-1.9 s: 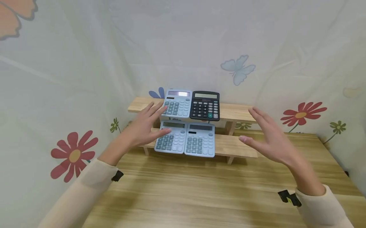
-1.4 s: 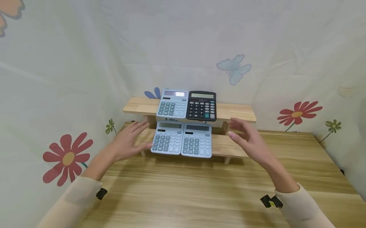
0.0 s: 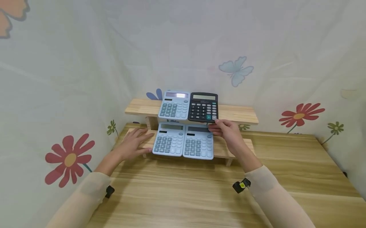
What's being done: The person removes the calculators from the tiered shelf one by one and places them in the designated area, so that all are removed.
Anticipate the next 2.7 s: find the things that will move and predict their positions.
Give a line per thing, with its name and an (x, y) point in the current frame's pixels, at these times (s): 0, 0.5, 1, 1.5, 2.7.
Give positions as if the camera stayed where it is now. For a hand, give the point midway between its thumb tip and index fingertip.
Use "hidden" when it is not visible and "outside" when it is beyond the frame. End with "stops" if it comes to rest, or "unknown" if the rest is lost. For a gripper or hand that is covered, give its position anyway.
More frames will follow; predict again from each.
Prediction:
black calculator: (203, 107) (208, 111) (208, 111) (208, 112) (211, 116)

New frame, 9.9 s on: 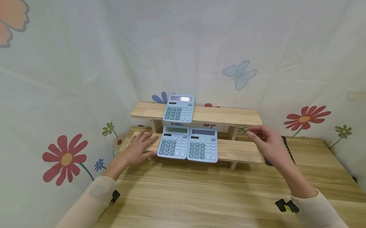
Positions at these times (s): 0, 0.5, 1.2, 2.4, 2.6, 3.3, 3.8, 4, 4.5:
light blue calculator: (179, 108) (179, 108) (179, 109) (185, 114) stops
right hand: (242, 131) (202, 128) (183, 121) (191, 129) (192, 130) (191, 130) (191, 128) (190, 124) (188, 122)

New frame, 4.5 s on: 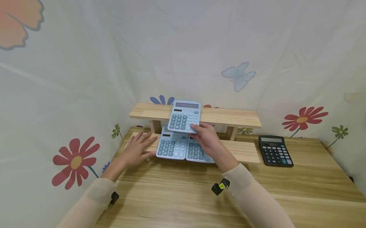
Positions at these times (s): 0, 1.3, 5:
light blue calculator: (185, 117) (195, 116) hidden
right hand: (187, 123) (198, 123) unknown

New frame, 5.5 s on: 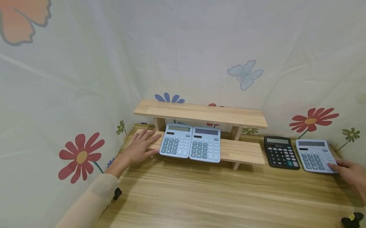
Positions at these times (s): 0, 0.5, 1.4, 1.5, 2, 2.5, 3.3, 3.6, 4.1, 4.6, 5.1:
light blue calculator: (205, 144) (205, 144) (205, 144) (205, 144) (205, 144) (205, 144) (205, 144) (205, 144) (205, 144) (207, 149) (209, 152)

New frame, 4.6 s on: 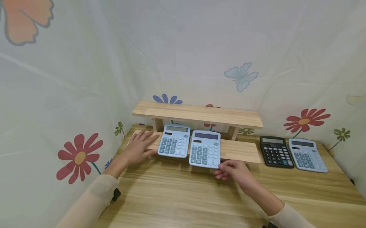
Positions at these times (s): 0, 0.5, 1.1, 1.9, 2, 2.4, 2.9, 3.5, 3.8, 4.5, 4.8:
light blue calculator: (205, 149) (206, 151) (206, 151) (204, 150) (205, 150) (205, 150) (208, 154) (214, 152) (230, 149) (268, 152) (284, 158)
right hand: (214, 165) (214, 169) (213, 166) (209, 162) (209, 162) (209, 159) (211, 161) (218, 156) (234, 153) (272, 156) (287, 162)

